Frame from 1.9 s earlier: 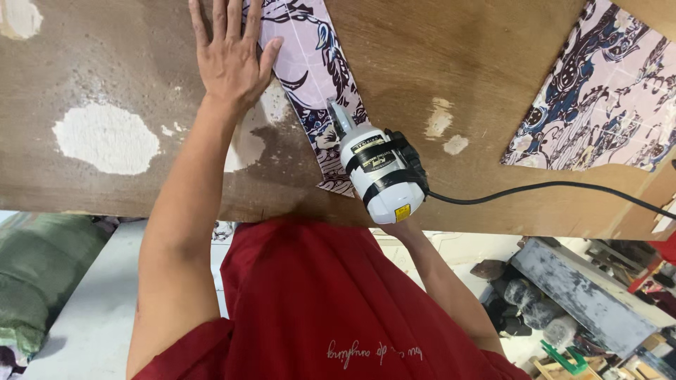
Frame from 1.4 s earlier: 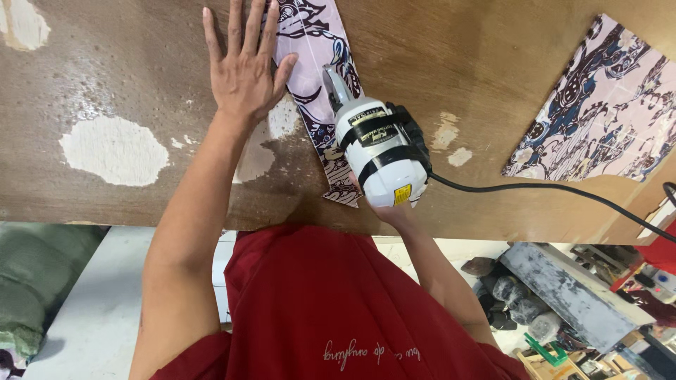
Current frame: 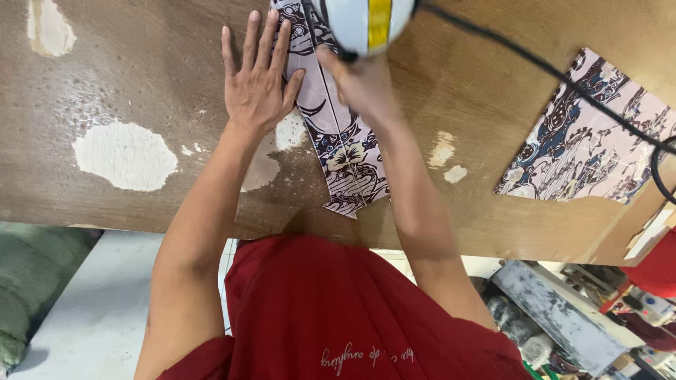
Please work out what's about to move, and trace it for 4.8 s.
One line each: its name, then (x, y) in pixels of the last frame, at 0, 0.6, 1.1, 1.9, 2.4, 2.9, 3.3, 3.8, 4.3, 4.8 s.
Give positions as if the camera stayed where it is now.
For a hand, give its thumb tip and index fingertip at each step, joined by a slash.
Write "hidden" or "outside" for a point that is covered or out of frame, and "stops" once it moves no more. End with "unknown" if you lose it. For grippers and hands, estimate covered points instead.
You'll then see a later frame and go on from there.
white electric fabric cutter: (362, 19) (397, 26) (418, 31) (431, 37) (429, 33) (421, 69) (383, 152) (340, 214) (330, 204) (328, 195)
long batik strip with pointed ends: (314, 108) (314, 108) (314, 108) (314, 108) (229, 97) (167, 114) (139, 117) (204, 123) (197, 117) (197, 117)
narrow batik offcut: (346, 114) (325, 84) (383, 172) hidden hidden hidden hidden hidden hidden hidden
left hand: (303, 66)/(283, 18) (322, 114)/(327, 101) (375, 211)/(389, 203) (238, 240)/(242, 221) (249, 216)/(257, 203) (154, 137)/(147, 101) (214, 85)/(239, 65) (289, 116)/(305, 94) (287, 126)/(298, 95) (285, 127)/(296, 97)
right hand: (315, 53)/(331, 42) (348, 1)/(350, 11) (417, 38)/(416, 50) (411, 55)/(417, 65) (400, 67)/(405, 84) (386, 105)/(394, 108) (357, 183)/(363, 194) (334, 251)/(340, 233) (316, 240)/(318, 226) (315, 230)/(316, 219)

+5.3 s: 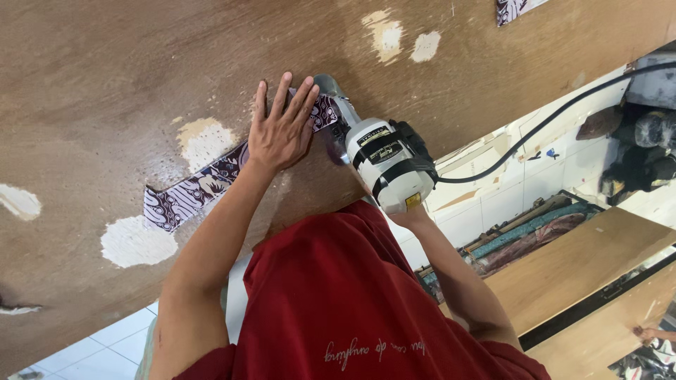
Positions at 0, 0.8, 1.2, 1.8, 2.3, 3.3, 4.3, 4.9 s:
white electric fabric cutter: (384, 160) (367, 161) (360, 158) (358, 144) (382, 116) outside stops
long batik strip with pointed ends: (237, 160) (237, 160) (237, 160) (237, 160) (237, 160) (237, 160) (202, 154) outside
left hand: (314, 122)/(316, 86) (313, 116)/(316, 80) (311, 114)/(314, 76) (311, 108)/(314, 70) (317, 111)/(318, 73) (376, 123)/(394, 94) (252, 295)/(235, 290) (133, 331)/(103, 328)
right hand: (377, 193)/(373, 181) (327, 195)/(334, 197) (309, 184)/(321, 188) (303, 170)/(313, 170) (331, 145)/(342, 152) (383, 72)/(388, 35) (307, 64)/(305, 51) (25, 317)/outside

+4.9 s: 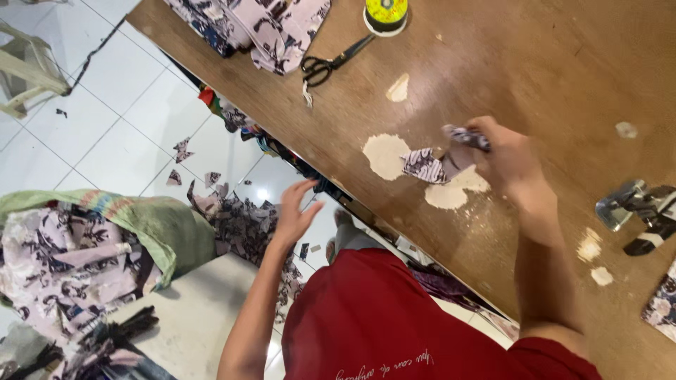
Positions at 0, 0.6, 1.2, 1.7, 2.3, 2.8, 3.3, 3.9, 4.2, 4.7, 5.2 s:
long batik strip with pointed ends: (449, 158) outside outside outside outside outside outside outside outside hidden hidden
batik cuff piece with clipped corners: (296, 32) (296, 32) (296, 32) (296, 32) (296, 32) (271, 30) (271, 21) (275, 4) outside stops
left hand: (321, 206)/(313, 185) (288, 141)/(291, 136) (115, 21)/(119, 12) outside outside (207, 8)/outside (223, 55)/(234, 38) (206, 82)/(219, 77) (190, 104)/(202, 113) (220, 137)/(232, 139) (323, 213)/(324, 215)
right hand: (473, 147)/(471, 131) (369, 19)/outside (244, 56)/(255, 42) (222, 47)/(236, 33) (192, 51)/(206, 28) (278, 48)/(302, 42) (288, 51)/(297, 58) (306, 39)/(320, 38) (298, 85)/(315, 81) (282, 208)/(292, 213) (344, 248)/(343, 250)

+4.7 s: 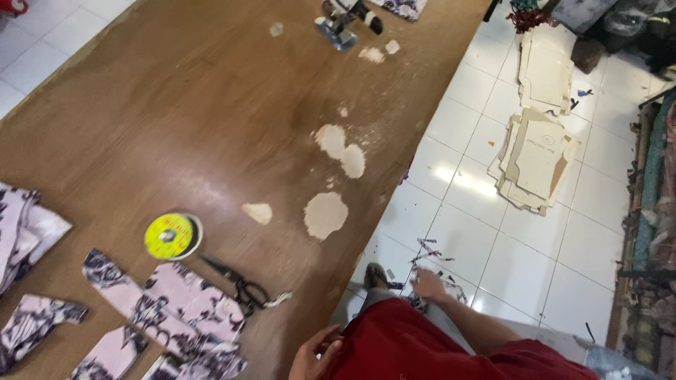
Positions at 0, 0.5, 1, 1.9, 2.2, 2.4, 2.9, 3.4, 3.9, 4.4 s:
white electric fabric cutter: (343, 18) (343, 18) (343, 18) outside outside (397, 5) (507, 29) outside outside outside
large folded batik fabric panel: (401, 7) (401, 7) (401, 7) (401, 7) (401, 7) (401, 7) (411, 5) (398, 34) (335, 63) (361, 39)
left hand: (339, 343)/(337, 328) (438, 245)/(433, 242) (499, 170)/(494, 175) (433, 71)/(429, 78) (418, 61)/(415, 66) (399, 44)/(393, 50) (407, 13)/(403, 24) (389, 57)/(385, 67) (417, 42)/(408, 32) (482, 6)/outside
right hand: (406, 279)/(410, 269) (455, 221)/(453, 221) (459, 129)/(452, 127) outside outside outside (540, 34)/(529, 30) (547, 3)/(549, 4) outside outside

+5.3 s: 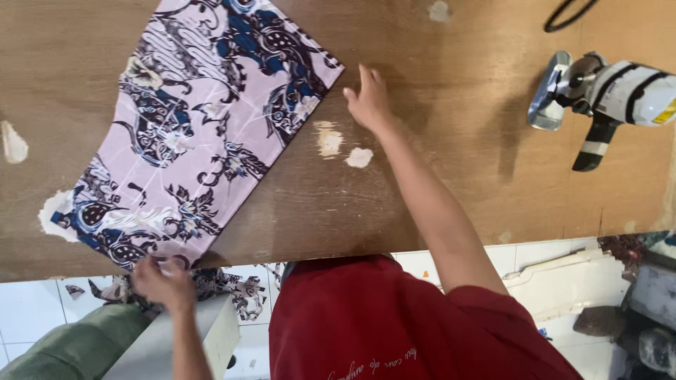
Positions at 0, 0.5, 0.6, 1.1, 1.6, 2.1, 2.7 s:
large folded batik fabric panel: (201, 127) (246, 133) (278, 139) (280, 128) stops
left hand: (171, 257)/(148, 254) (218, 218)/(200, 203) (231, 210)/(215, 191) (294, 173)/(286, 147) (227, 160)/(209, 140) (143, 234)/(121, 225) (193, 236)/(168, 228)
right hand: (345, 92)/(362, 67) (393, 124)/(404, 114) (422, 163)/(436, 156) (378, 173)/(400, 146) (350, 155)/(364, 126) (451, 186)/(472, 172) (458, 179)/(476, 165)

